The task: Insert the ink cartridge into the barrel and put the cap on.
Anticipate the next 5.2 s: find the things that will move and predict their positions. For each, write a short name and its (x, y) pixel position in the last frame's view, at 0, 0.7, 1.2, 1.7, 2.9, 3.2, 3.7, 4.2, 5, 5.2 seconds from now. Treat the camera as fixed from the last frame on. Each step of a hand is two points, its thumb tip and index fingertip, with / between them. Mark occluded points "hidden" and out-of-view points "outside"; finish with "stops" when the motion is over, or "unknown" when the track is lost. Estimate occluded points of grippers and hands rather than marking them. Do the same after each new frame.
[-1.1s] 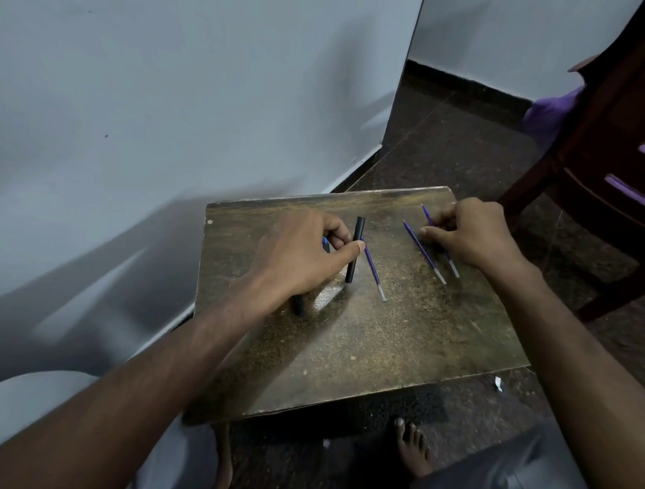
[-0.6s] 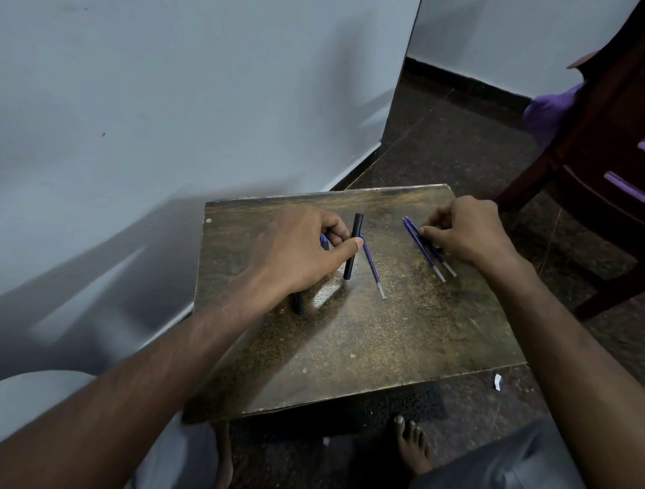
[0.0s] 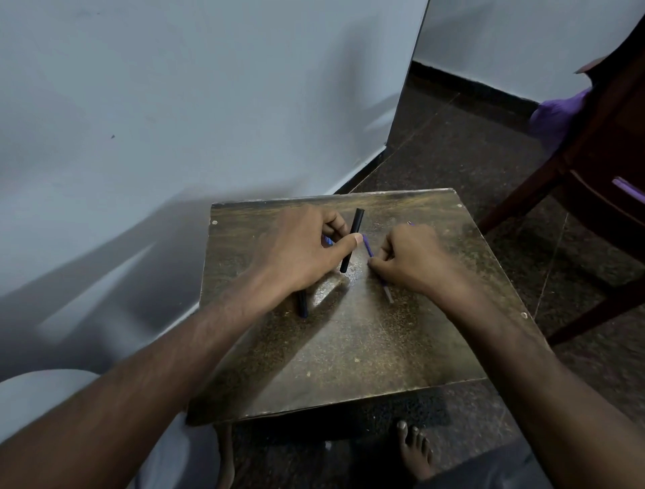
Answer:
black pen barrel: (352, 241) (354, 239) (337, 214) (326, 199) (341, 232) (341, 230) (344, 228) (349, 231) stops
blue ink cartridge: (378, 269) (409, 170) (350, 175) (332, 161) (368, 203) hidden hidden hidden hidden hidden
pen grip with blue tip: (329, 242) (329, 242) (329, 242) (329, 242) (396, 168) (366, 192) (369, 188) (371, 201) (371, 197) (365, 197)
left hand: (362, 232)/(347, 238) (363, 239)/(355, 232) (344, 209)/(340, 204) (329, 196)/(324, 192) (350, 232)/(345, 225) (349, 230)/(344, 222) (347, 225)/(351, 222) (352, 227)/(356, 225) (354, 231)/(359, 236) (353, 230)/(353, 238)
right hand: (376, 261)/(388, 274) (400, 181)/(394, 170) (367, 204)/(364, 189) (325, 268)/(328, 230) (386, 182)/(406, 160) (372, 194)/(375, 182) (384, 176)/(364, 177) (376, 180)/(378, 193) (380, 177)/(372, 192) (378, 181)/(361, 182)

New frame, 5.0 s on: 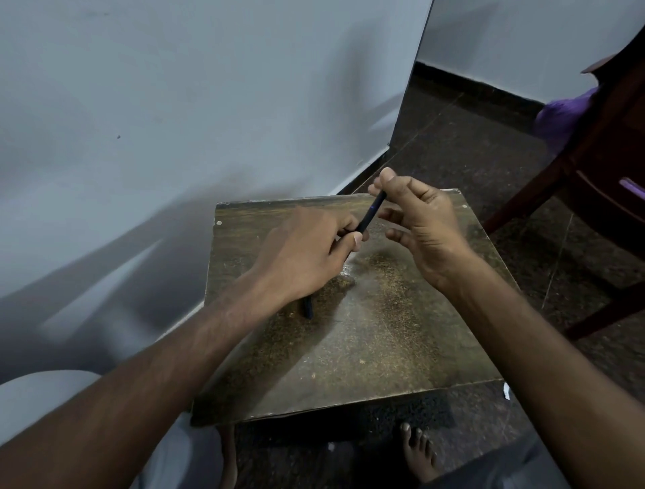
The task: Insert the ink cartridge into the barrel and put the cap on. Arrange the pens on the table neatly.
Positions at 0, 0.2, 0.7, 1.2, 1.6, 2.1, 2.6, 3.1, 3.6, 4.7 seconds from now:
black pen barrel: (356, 236) (354, 233) (347, 231) (313, 212) (323, 223) (347, 240) (342, 235) (345, 238) (359, 248) (367, 279)
blue ink cartridge: (440, 256) (440, 256) (440, 256) (440, 256) (440, 256) hidden hidden hidden hidden (428, 242)
pen grip with blue tip: (379, 199) (373, 199) (365, 194) (321, 164) (336, 179) (368, 205) hidden hidden hidden hidden
dark blue pen cap: hidden hidden hidden (326, 245) (361, 194) (392, 170) (367, 198) (364, 208) (341, 202) (354, 240)
black capped pen: (307, 305) (307, 305) (307, 305) (307, 305) (307, 305) (307, 305) (307, 305) (307, 305) (307, 305) (348, 269)
left hand: (359, 232)/(364, 237) (358, 231)/(358, 239) (359, 234)/(347, 242) (322, 209)/(314, 214) (334, 222)/(323, 226) (357, 249)/(349, 248) (351, 236)/(347, 246) (354, 239)/(350, 245) (340, 223)/(327, 239) (354, 253)/(329, 270)
right hand: (385, 178)/(377, 193) (384, 182)/(367, 183) (365, 180)/(361, 186) (314, 253)/(324, 231) (354, 205)/(361, 183) (384, 174)/(396, 155) (377, 184)/(377, 188) (370, 191)/(373, 189) (345, 221)/(349, 224) (429, 246)/(444, 251)

